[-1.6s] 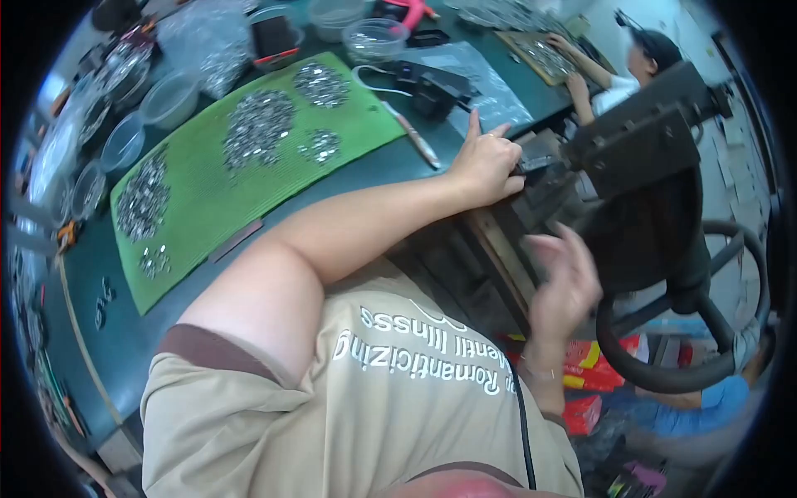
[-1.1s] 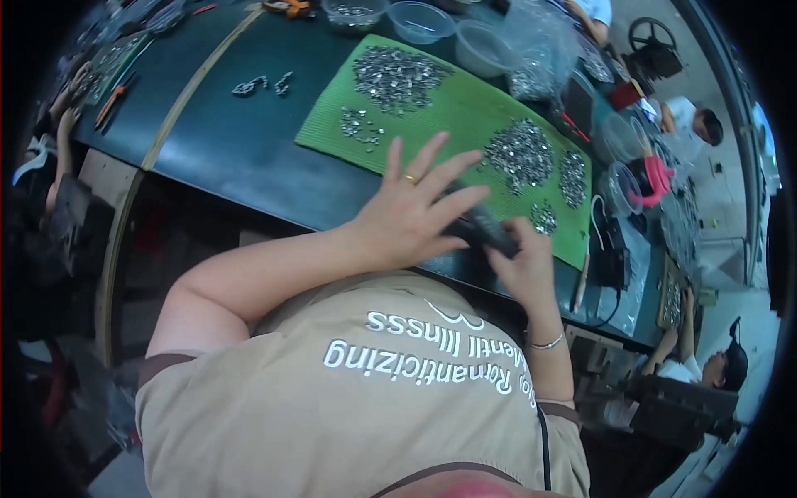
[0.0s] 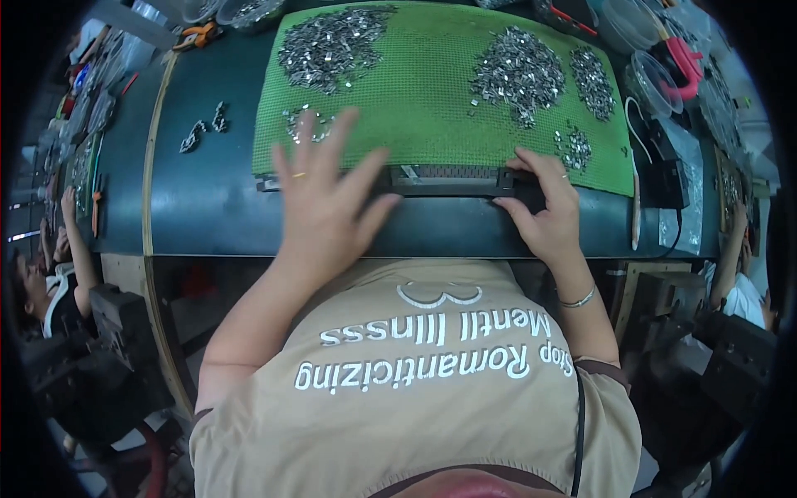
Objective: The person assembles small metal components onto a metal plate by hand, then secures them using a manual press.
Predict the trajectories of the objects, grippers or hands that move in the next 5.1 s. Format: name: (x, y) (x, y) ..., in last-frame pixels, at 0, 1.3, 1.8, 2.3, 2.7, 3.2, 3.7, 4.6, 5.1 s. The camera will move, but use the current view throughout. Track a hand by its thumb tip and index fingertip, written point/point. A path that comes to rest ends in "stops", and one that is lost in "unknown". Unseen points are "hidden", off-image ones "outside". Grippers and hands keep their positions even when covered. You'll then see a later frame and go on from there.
long dark metal assembly jig plate: (430, 181) (412, 187) stops
left hand: (368, 186)/(360, 139) (328, 121)/(325, 112) (374, 122)/(377, 114) (410, 181)/(414, 169) (401, 193)/(415, 180) (318, 141)/(317, 133) (304, 157)/(304, 148) (403, 177)/(404, 168) (394, 199)/(415, 180)
right hand: (501, 199)/(517, 149) (395, 121)/(389, 123) (448, 135)/(442, 139) (457, 178)/(452, 171) (450, 178)/(448, 177) (421, 174)/(422, 166) (360, 138)/(357, 144) (445, 170)/(441, 163) (457, 177)/(455, 168)

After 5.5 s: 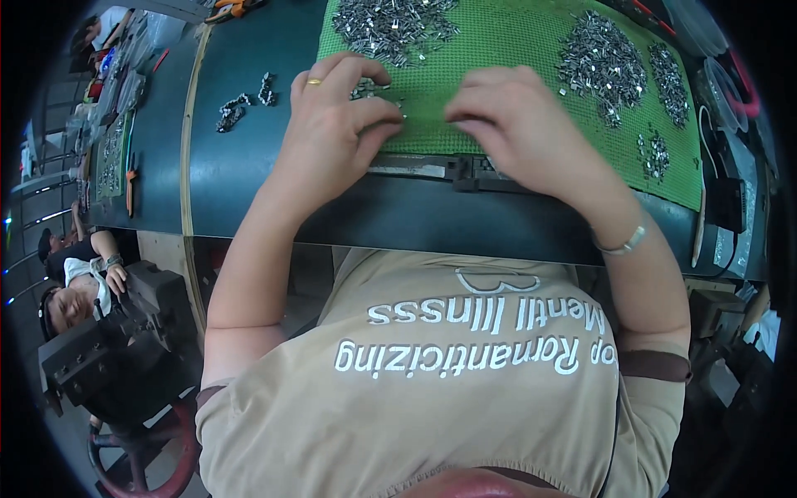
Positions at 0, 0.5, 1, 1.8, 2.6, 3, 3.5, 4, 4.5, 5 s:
left hand: (389, 128)/(390, 117) (390, 137)/(392, 131) (393, 137)/(394, 129) (512, 173)/(521, 166) (384, 107)/(378, 100) (404, 124)/(406, 115) (413, 126)/(414, 117) (528, 170)/(531, 163) (531, 181)/(556, 157) (628, 122)/(630, 123)
right hand: (464, 127)/(463, 121) (419, 120)/(416, 120) (424, 120)/(419, 121) (553, 178)/(552, 170) (552, 188)/(559, 174) (555, 192)/(561, 175) (574, 196)/(581, 176) (645, 184)/(649, 180) (634, 172)/(631, 161) (650, 180)/(651, 170)

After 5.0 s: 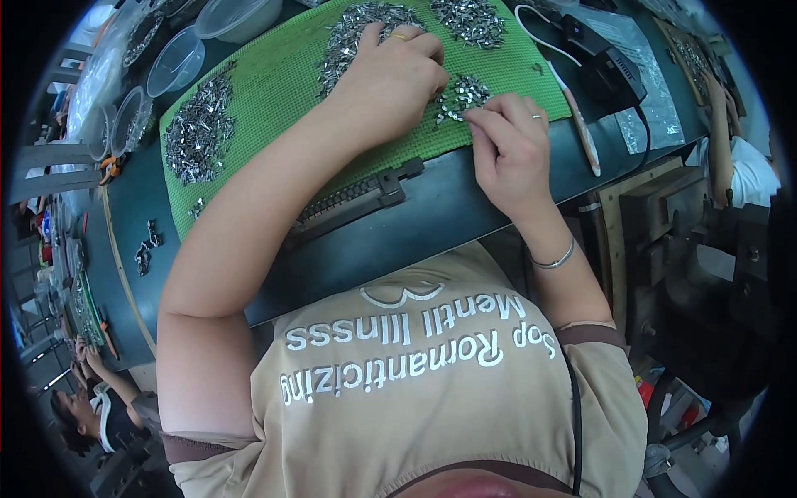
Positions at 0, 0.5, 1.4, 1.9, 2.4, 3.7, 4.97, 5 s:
left hand: (425, 86)/(433, 84) (371, 150)/(378, 138) (332, 186)/(332, 176) (342, 216)/(350, 201) (384, 131)/(397, 121) (352, 199)/(349, 194) (330, 212)/(333, 195) (331, 214)/(334, 196)
right hand: (478, 125)/(469, 116) (443, 127)/(443, 126) (466, 140)/(464, 135) (381, 186)/(374, 184) (451, 149)/(441, 137) (536, 94)/(534, 88) (384, 184)/(385, 178) (384, 183)/(385, 178)

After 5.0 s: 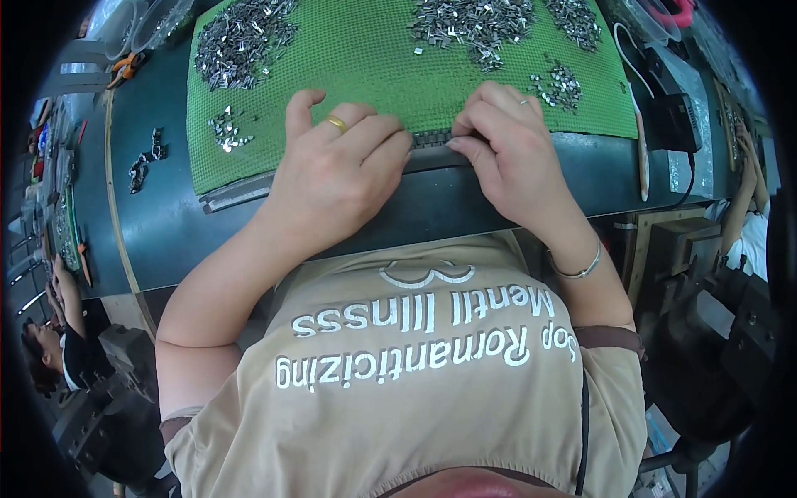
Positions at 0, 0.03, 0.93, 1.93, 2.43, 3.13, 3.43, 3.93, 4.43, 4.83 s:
left hand: (388, 155)/(400, 138) (388, 158)/(402, 138) (394, 82)/(392, 41) (364, 132)/(381, 108) (379, 70)/(371, 60) (394, 155)/(398, 137) (393, 148)/(392, 144) (390, 45)/(383, 35) (375, 150)/(380, 115) (379, 85)/(386, 66)
right hand: (457, 141)/(463, 135) (456, 141)/(462, 135) (443, 76)/(440, 58) (459, 81)/(452, 73) (440, 74)/(451, 78) (460, 86)/(460, 89) (449, 109)/(446, 110) (437, 161)/(432, 147) (440, 83)/(430, 82) (436, 71)/(427, 72)

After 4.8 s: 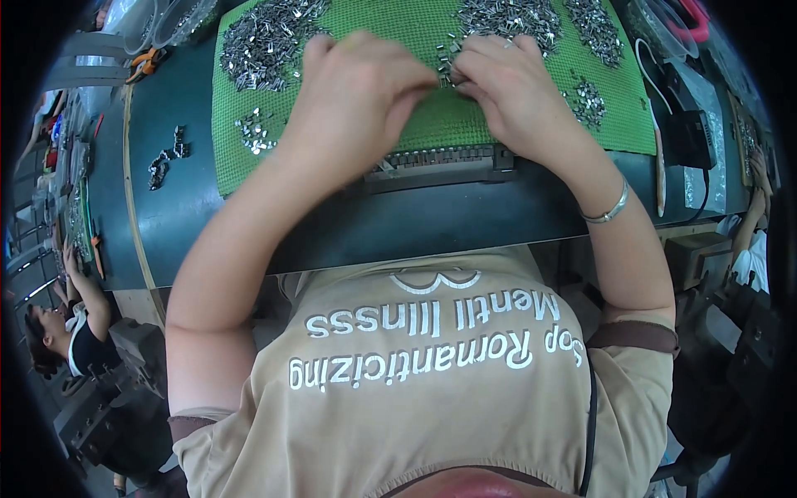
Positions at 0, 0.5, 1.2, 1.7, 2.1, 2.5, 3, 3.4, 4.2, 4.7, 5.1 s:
left hand: (414, 96)/(422, 77) (421, 90)/(420, 84) (415, 63)/(420, 55) (431, 65)/(432, 56) (394, 156)/(393, 147) (391, 176)/(400, 146) (438, 44)/(438, 39) (440, 153)/(443, 149) (410, 122)/(414, 100) (390, 167)/(398, 134) (403, 153)/(396, 146)
right hand: (469, 84)/(460, 85) (466, 76)/(463, 81) (483, 140)/(473, 122) (477, 157)/(454, 118) (499, 134)/(482, 109) (476, 80)/(480, 73) (471, 67)/(481, 64) (482, 153)/(480, 132) (467, 69)/(470, 65) (486, 149)/(485, 135) (477, 148)/(478, 137)

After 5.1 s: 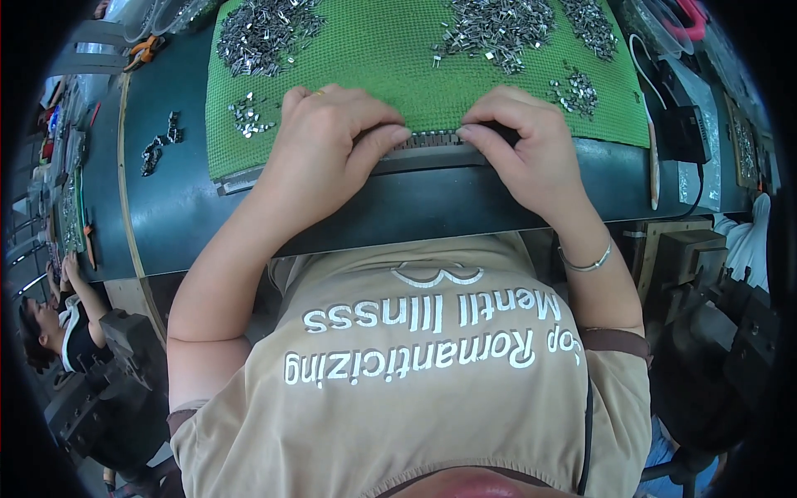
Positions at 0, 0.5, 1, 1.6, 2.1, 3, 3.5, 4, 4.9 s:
long dark metal assembly jig plate: (421, 151) (421, 151) (424, 149) (452, 173) (416, 165) (464, 158) (432, 160) (427, 165) (427, 165)
left hand: (394, 137)/(388, 130) (282, 185)/(258, 156) (410, 224)/(391, 167) (431, 194)/(453, 149) (439, 64)/(432, 55) (446, 163)/(454, 156) (433, 167)/(446, 143) (435, 45)/(418, 42) (421, 97)/(424, 85)
right hand: (469, 133)/(470, 123) (473, 132)/(480, 113) (532, 150)/(531, 132) (455, 50)/(450, 40) (479, 99)/(482, 95) (489, 157)/(490, 153) (470, 182)/(480, 174) (579, 84)/(581, 66) (594, 48)/(597, 50)

